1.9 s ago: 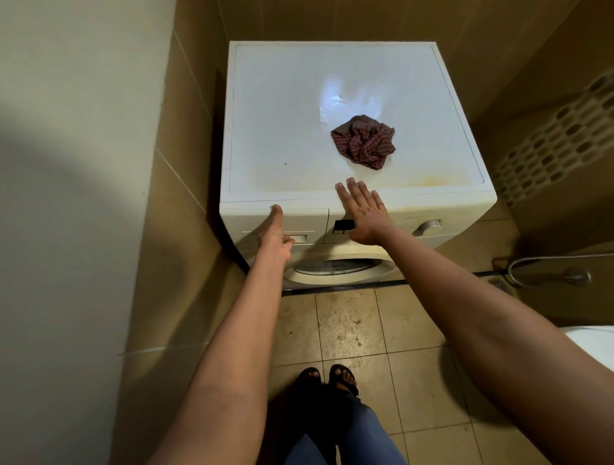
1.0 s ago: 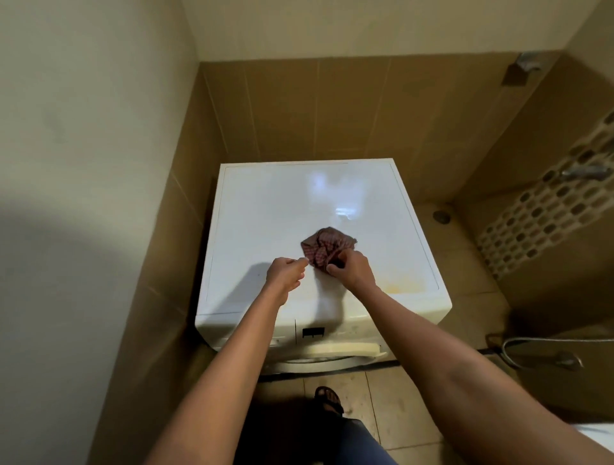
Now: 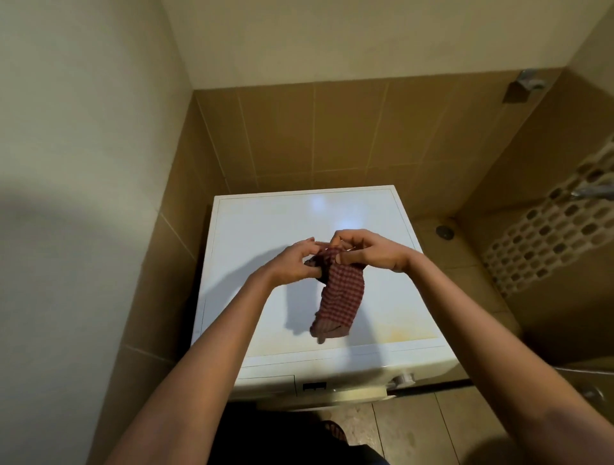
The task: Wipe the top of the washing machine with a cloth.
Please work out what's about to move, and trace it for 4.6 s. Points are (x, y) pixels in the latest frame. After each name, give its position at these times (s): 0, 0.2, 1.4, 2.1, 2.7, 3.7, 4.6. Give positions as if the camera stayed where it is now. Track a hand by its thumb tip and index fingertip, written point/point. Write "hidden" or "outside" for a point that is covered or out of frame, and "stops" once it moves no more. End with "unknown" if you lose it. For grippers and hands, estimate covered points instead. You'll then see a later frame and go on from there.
red checkered cloth: (340, 290) (346, 280) (343, 325) (349, 328) (368, 307) outside hidden
left hand: (326, 271)/(332, 258) (320, 275)/(316, 272) (306, 336)/(321, 337) (329, 311)/(319, 292) (365, 308)/(356, 291) outside unknown
right hand: (337, 258)/(333, 257) (352, 257)/(349, 253) (372, 340)/(363, 336) (352, 321)/(347, 317) (358, 290)/(358, 289) outside unknown

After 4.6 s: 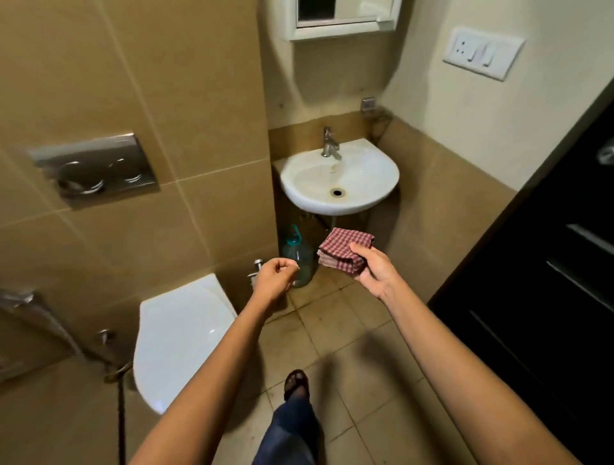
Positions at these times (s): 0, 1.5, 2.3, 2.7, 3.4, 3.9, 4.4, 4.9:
red checkered cloth: (344, 249) (375, 94) (376, 92) hidden hidden hidden hidden hidden
left hand: (294, 269)/(297, 270) (340, 139)/(341, 138) (304, 156)/(306, 153) (228, 183)/(231, 178) (9, 93)/(12, 90) outside outside outside
right hand: (347, 248)/(346, 242) (375, 100)/(371, 102) (336, 118)/(332, 115) (244, 148)/(241, 147) outside outside outside outside

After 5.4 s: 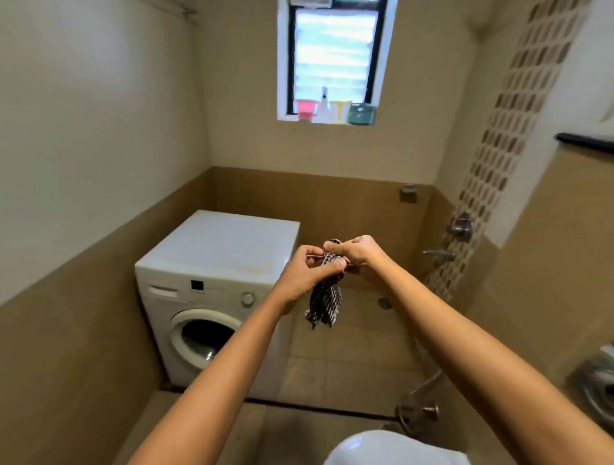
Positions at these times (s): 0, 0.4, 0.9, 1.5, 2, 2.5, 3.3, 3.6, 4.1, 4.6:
black and white checkered cloth: (326, 290) (191, 312) (164, 310) (217, 233) (232, 262) (233, 262) (177, 256) (203, 262) (167, 262) (173, 281)
left hand: (344, 262)/(327, 255) (188, 305)/(197, 282) (130, 294)/(140, 286) (195, 231)/(200, 227) (191, 259)/(202, 257) (172, 249)/(179, 249) (152, 243)/(154, 244) (153, 245)/(155, 246) (150, 246)/(157, 246) (152, 251)/(156, 250)
right hand: (321, 248)/(330, 254) (199, 285)/(199, 281) (216, 297)/(204, 293) (251, 230)/(240, 228) (256, 257)/(256, 259) (222, 257)/(247, 257) (157, 268)/(168, 253) (188, 280)/(198, 265) (152, 272)/(156, 261) (180, 296)/(158, 289)

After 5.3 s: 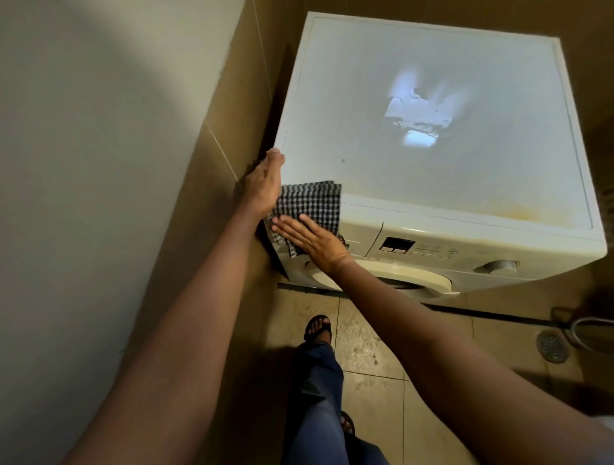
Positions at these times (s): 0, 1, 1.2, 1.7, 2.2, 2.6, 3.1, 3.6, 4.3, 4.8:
black and white checkered cloth: (309, 213) (342, 141) (429, 127) (429, 177) (480, 125) (515, 162) (520, 125) (415, 81) (517, 78) (385, 47)
left hand: (274, 149)/(285, 155) (266, 142)/(268, 143) (282, 132)/(283, 135) (342, 133)/(330, 135) (346, 135)/(329, 132) (350, 135)/(330, 130) (335, 95)/(318, 87) (326, 86)/(308, 83) (327, 87)/(310, 81) (330, 81)/(307, 68)
right hand: (307, 243)/(274, 231) (317, 141)/(332, 111) (400, 122)/(423, 100) (398, 167)/(428, 141) (451, 117)/(477, 96) (486, 139)/(524, 134) (484, 100)/(544, 112) (391, 70)/(415, 49) (492, 58)/(529, 53) (362, 27)/(390, 12)

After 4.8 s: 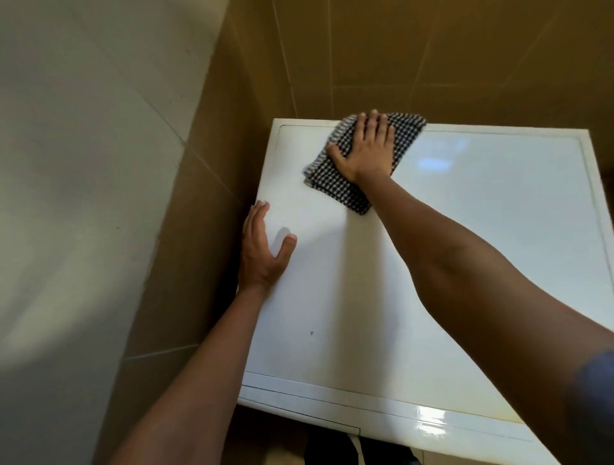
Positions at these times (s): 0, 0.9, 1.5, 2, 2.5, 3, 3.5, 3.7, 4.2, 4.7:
black and white checkered cloth: (363, 158) (304, 284) (270, 342) (350, 267) (336, 366) (324, 315) (580, 395) (514, 411) (519, 363) (563, 410)
left hand: (291, 232)/(268, 206) (262, 271)/(248, 248) (228, 319)/(216, 300) (243, 323)/(232, 302) (241, 323)/(228, 300) (277, 321)/(263, 294) (386, 345)/(372, 312) (387, 348)/(374, 315) (377, 339)/(369, 311) (378, 337)/(370, 309)
right hand: (331, 144)/(366, 116) (275, 299)/(275, 248) (237, 344)/(245, 300) (325, 257)/(341, 224) (304, 358)/(337, 316) (296, 310)/(314, 270) (571, 372)/outside (486, 379)/(543, 375) (501, 339)/(544, 316) (539, 372)/(594, 373)

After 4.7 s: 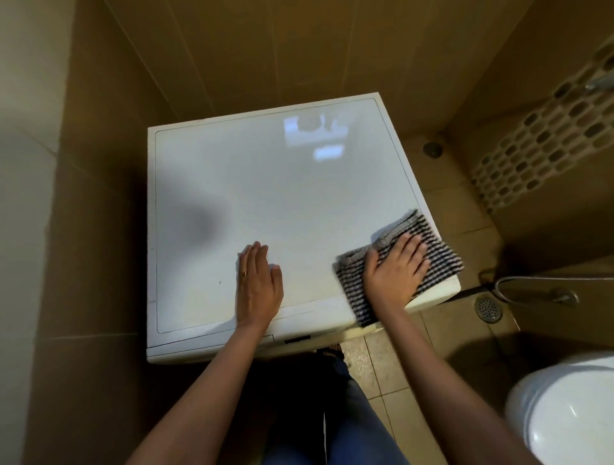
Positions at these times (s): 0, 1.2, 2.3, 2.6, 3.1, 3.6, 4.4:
black and white checkered cloth: (397, 268) (314, 197) (218, 153) (171, 188) (171, 268) (181, 310) (342, 289)
left hand: (270, 264)/(262, 250) (247, 194)/(241, 183) (190, 191)/(186, 185) (140, 225)/(139, 224) (103, 271)/(110, 263) (131, 287)/(131, 276) (256, 288)/(249, 270)
right hand: (376, 248)/(410, 239) (288, 192)/(312, 167) (190, 152)/(205, 127) (137, 195)/(149, 165) (131, 283)/(141, 249) (153, 342)/(150, 302) (329, 306)/(328, 272)

